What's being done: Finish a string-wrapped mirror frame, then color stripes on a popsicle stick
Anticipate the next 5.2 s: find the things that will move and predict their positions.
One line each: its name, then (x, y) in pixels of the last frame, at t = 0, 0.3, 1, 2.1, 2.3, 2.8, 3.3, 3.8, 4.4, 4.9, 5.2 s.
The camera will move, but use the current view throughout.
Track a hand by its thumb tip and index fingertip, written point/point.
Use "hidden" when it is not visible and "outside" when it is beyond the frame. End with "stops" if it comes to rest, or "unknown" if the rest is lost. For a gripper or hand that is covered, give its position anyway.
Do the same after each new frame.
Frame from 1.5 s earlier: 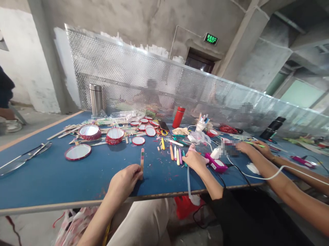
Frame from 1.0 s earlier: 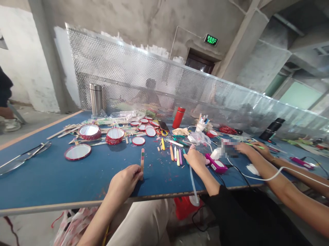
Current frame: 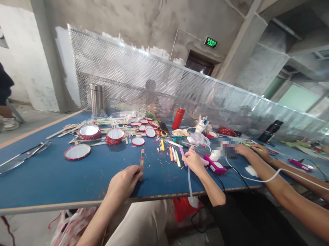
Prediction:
yellow marker: (162, 145) (162, 145) (162, 145) (162, 145) (162, 145) (162, 145) (162, 145) (162, 145) (162, 147) (170, 141) (172, 162)
right hand: (184, 157)/(184, 160) (184, 159)/(184, 160) (186, 160)/(186, 163) (187, 161)/(188, 166) (187, 161)/(188, 166) (187, 161)/(188, 167) (186, 154)/(186, 158) (168, 144)/(169, 147) (163, 143)/(163, 146) (171, 141)/(169, 141) (164, 156)/(165, 159)

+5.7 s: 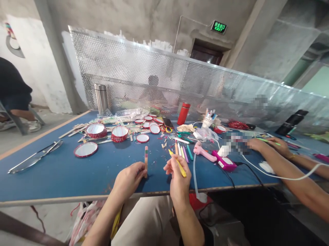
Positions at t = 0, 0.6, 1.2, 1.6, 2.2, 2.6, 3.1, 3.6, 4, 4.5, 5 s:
yellow marker: (178, 163) (172, 170) (169, 172) (169, 172) (170, 172) (169, 173) (160, 178) (156, 178) stops
right hand: (173, 157)/(171, 156) (170, 162)/(166, 162) (166, 163)/(162, 167) (166, 163)/(162, 167) (165, 164)/(162, 167) (166, 165)/(162, 167) (156, 172)/(151, 171) (151, 175)/(148, 171) (151, 176)/(147, 171) (155, 171)/(152, 169) (153, 172)/(150, 169)

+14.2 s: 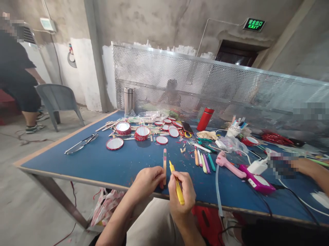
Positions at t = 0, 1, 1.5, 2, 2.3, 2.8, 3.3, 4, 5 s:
yellow marker: (177, 183) (175, 182) (176, 183) (177, 183) (176, 182) (244, 217) outside hidden hidden
left hand: (164, 174)/(162, 185) (163, 174)/(162, 183) (163, 173)/(162, 183) (163, 174)/(162, 184) (164, 173)/(161, 181) (160, 170)/(160, 175) (159, 169)/(160, 175) (159, 169)/(160, 175) (163, 173)/(162, 180)
right hand: (174, 177)/(171, 174) (174, 177)/(170, 175) (174, 177)/(171, 176) (175, 177)/(173, 174) (176, 177)/(173, 175) (225, 232)/(239, 226) outside (189, 197)/(178, 179) (198, 192)/(195, 199)

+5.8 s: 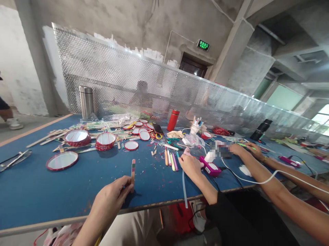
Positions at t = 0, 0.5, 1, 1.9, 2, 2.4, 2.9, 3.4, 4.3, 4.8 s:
purple marker: (175, 161) (175, 161) (175, 161) (175, 161) (175, 161) (175, 161) (175, 162) (178, 157) (149, 187) (142, 194)
teal marker: (178, 157) (178, 157) (177, 158) (183, 158) (183, 158) (181, 157) (179, 160) (177, 166) stops
right hand: (181, 157)/(182, 161) (178, 159)/(181, 161) (179, 160)/(181, 164) (184, 161)/(186, 165) (183, 162)/(185, 166) (181, 157)/(183, 160) (175, 159)/(177, 162) (178, 155)/(178, 158) (146, 179)/(143, 185) (138, 188)/(137, 185)

